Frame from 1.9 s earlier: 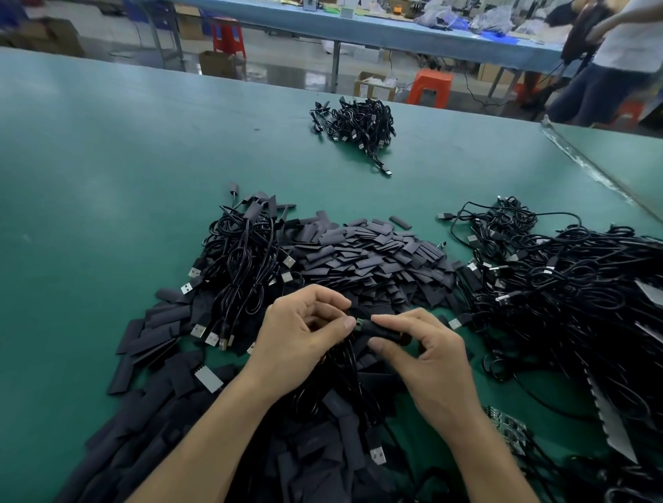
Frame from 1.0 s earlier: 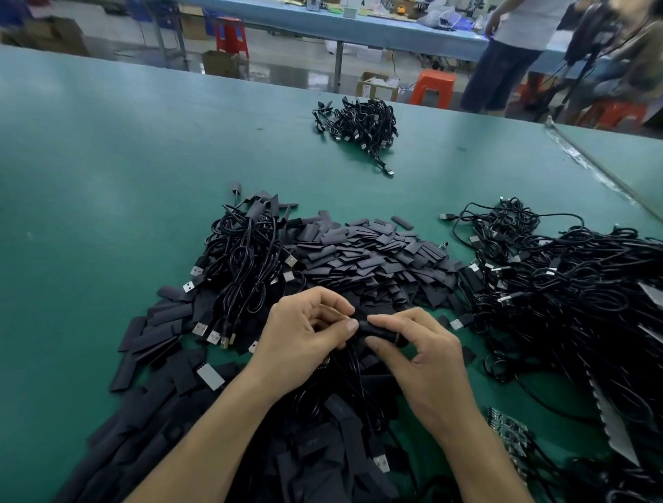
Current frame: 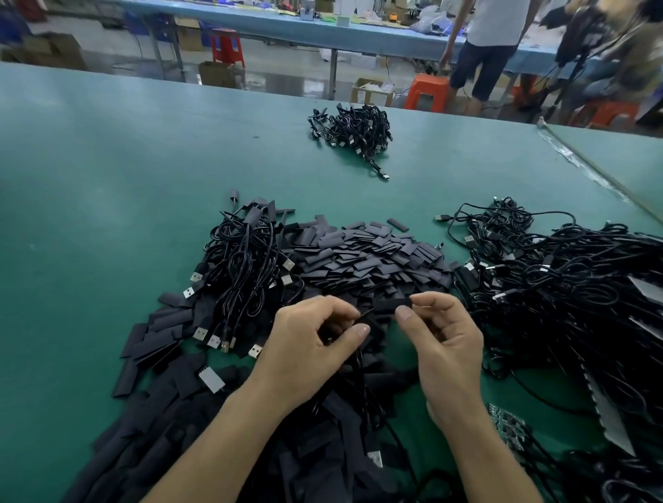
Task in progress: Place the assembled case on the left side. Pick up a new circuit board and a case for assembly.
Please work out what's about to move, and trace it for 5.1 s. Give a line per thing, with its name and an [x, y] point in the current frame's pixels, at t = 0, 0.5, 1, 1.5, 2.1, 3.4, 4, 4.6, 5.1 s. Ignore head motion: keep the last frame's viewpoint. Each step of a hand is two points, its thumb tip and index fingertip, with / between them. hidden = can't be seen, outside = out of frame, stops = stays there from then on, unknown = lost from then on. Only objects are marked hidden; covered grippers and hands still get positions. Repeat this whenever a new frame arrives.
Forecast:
black sleeve case: [392, 305] [258, 197] [250, 210] stops
green circuit board panel with cables: [508, 428] [508, 428] [508, 428] hidden hidden [438, 387] [448, 311] [419, 315] [413, 325]
left hand: [365, 325]/[361, 320] [252, 208]/[250, 221] [317, 291]/[314, 292] [320, 302]/[315, 301] [318, 304]/[314, 305] [318, 303]/[314, 302] [325, 302]/[316, 294] [399, 309]/[394, 306] [396, 311]/[398, 313]
right hand: [396, 310]/[411, 302] [364, 325]/[361, 329] [369, 282]/[369, 306] [390, 276]/[399, 310] [454, 273]/[454, 316] [427, 370]/[420, 330] [417, 305]/[434, 294] [399, 308]/[412, 300] [399, 313]/[401, 304]

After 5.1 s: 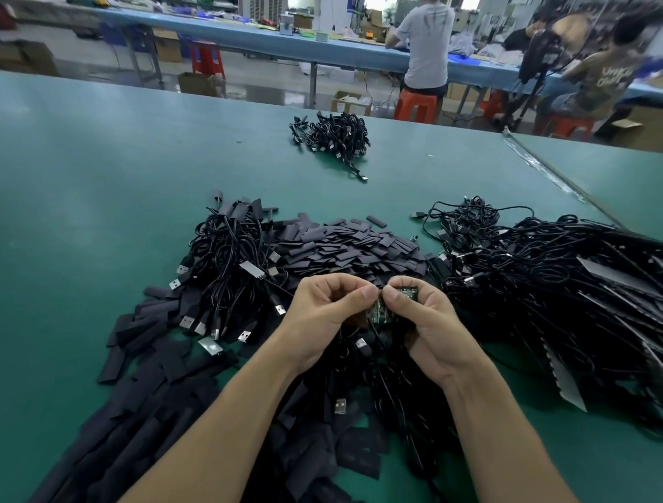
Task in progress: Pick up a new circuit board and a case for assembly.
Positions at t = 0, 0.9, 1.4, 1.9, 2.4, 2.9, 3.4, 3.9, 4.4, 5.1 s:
green circuit board panel with cables: [394, 303] [474, 285] [491, 317] stops
small circuit board with USB cable: hidden [297, 208] [325, 274] [334, 281] [325, 275] stops
left hand: [377, 290]/[380, 293] [289, 172]/[296, 170] [320, 281]/[323, 264] [325, 288]/[337, 267] [320, 285]/[326, 259] stops
right hand: [380, 294]/[382, 285] [458, 291]/[478, 248] [396, 300]/[405, 292] [409, 288]/[403, 268] [389, 315]/[397, 320] [393, 314]/[394, 324] [392, 311]/[388, 292] [391, 302]/[386, 289] [421, 289]/[418, 281] [399, 285]/[405, 274]

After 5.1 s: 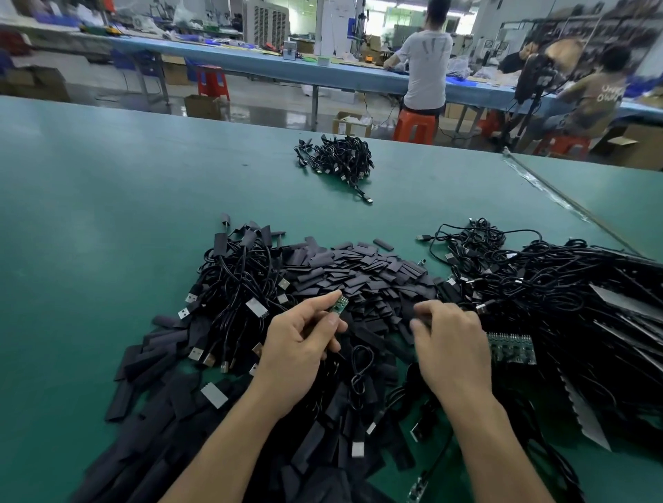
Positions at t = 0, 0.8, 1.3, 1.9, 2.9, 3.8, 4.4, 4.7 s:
small circuit board with USB cable: [339, 306] [339, 307] [341, 311] [340, 311] [360, 334] [355, 340] [356, 343] [354, 336]
black sleeve case: hidden hidden [377, 327] [363, 331] [390, 339] [383, 348] [383, 349] [384, 342]
left hand: [332, 318]/[341, 292] [332, 319]/[342, 293] [349, 326]/[347, 292] [354, 336]/[343, 292] [353, 338]/[356, 331] [345, 332]/[356, 333] [357, 344]/[352, 335] [355, 346]/[343, 334]
right hand: [411, 313]/[416, 301] [411, 314]/[416, 304] [383, 325]/[385, 311] [367, 340]/[366, 325] [376, 350]/[376, 329] [365, 360]/[367, 339] [363, 361]/[366, 343] [369, 353]/[371, 332]

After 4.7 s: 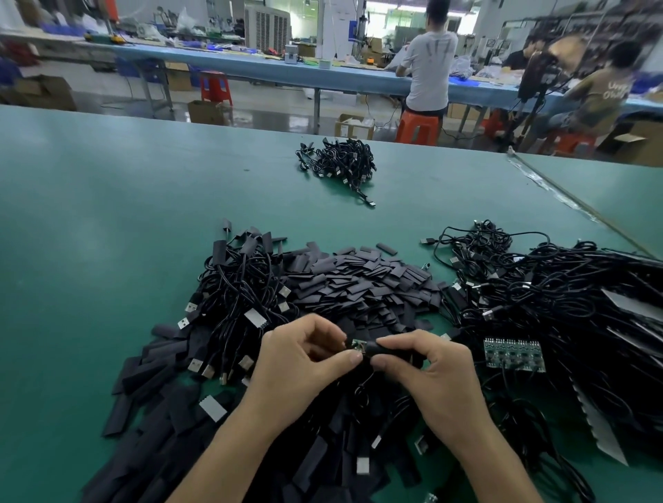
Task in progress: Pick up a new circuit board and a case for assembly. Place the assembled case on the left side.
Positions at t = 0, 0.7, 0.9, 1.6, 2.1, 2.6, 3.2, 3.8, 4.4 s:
black sleeve case: [388, 352] [382, 357] [378, 355] [374, 356] [373, 354] [371, 356] [365, 338] [366, 340] [333, 280]
left hand: [359, 356]/[346, 344] [350, 357]/[354, 348] [348, 359]/[354, 351] [349, 353]/[352, 353] [349, 353]/[354, 351] [349, 357]/[359, 351] [347, 352]/[350, 346] [348, 350]/[353, 349] [315, 288]/[313, 305]
right hand: [373, 363]/[375, 341] [368, 367]/[370, 345] [366, 366]/[367, 347] [361, 364]/[366, 344] [364, 361]/[368, 347] [361, 363]/[364, 343] [368, 356]/[383, 328] [373, 352]/[381, 336] [391, 331]/[390, 336]

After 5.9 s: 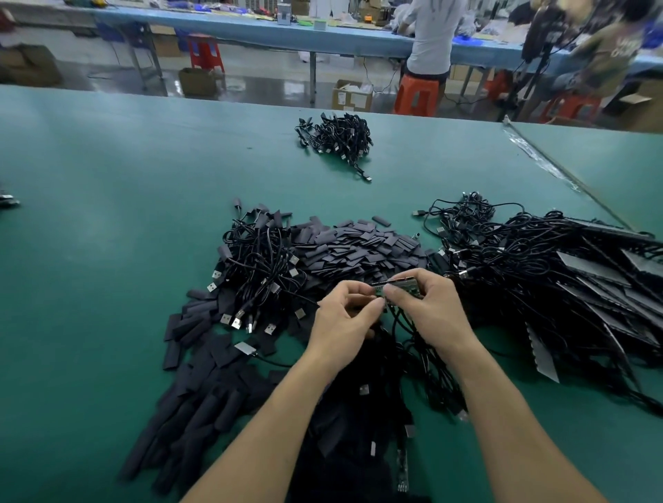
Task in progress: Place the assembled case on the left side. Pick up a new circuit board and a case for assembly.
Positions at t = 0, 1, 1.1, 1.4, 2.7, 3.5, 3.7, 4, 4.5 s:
green circuit board panel with cables: [399, 288] [431, 287] [436, 290] hidden [439, 309] stops
small circuit board with USB cable: hidden [333, 268] [306, 251] [302, 264] [330, 291] [340, 299] [342, 305] [342, 307] [340, 312]
black sleeve case: hidden hidden hidden hidden [345, 304] [360, 305] [366, 308] [368, 311] [368, 315]
left hand: [381, 299]/[376, 293] [335, 263]/[341, 271] [305, 248]/[312, 252] [296, 270]/[302, 257] [335, 298]/[331, 287] [329, 302]/[342, 293] [327, 302]/[343, 295] stops
right hand: [383, 289]/[387, 287] [414, 284]/[418, 280] [425, 297]/[439, 273] [405, 286]/[403, 271] [346, 304]/[346, 296] [351, 312]/[356, 295] [353, 317]/[358, 300] [353, 321]/[356, 304] [350, 326]/[351, 304]

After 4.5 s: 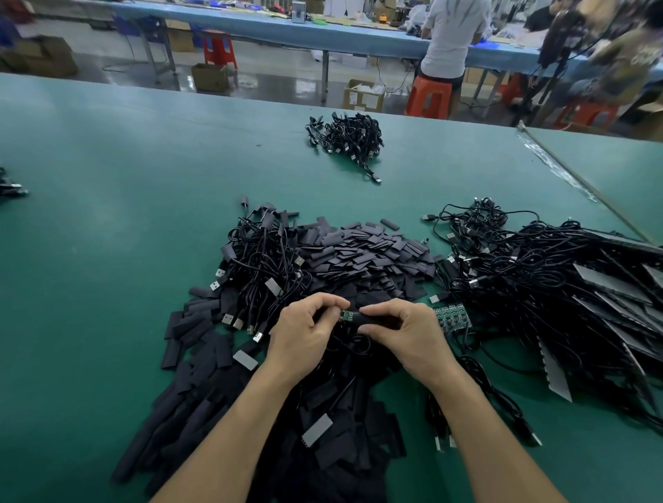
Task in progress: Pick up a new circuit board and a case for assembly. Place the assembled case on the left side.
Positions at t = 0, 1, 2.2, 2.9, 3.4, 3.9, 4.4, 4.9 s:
black sleeve case: [375, 320] [374, 318] [376, 315] [372, 319] [369, 318] [353, 303] [363, 306] [307, 217]
left hand: [336, 306]/[350, 304] [338, 309]/[338, 305] [339, 312]/[350, 305] [342, 316]/[352, 307] [343, 318]/[349, 306] [340, 311]/[340, 300] [351, 315]/[345, 300] [305, 237]/[302, 233]
right hand: [356, 330]/[358, 308] [360, 325]/[361, 308] [363, 323]/[366, 305] [360, 326]/[362, 310] [357, 323]/[357, 308] [360, 316]/[366, 294] [374, 308]/[376, 304] [400, 321]/[401, 295]

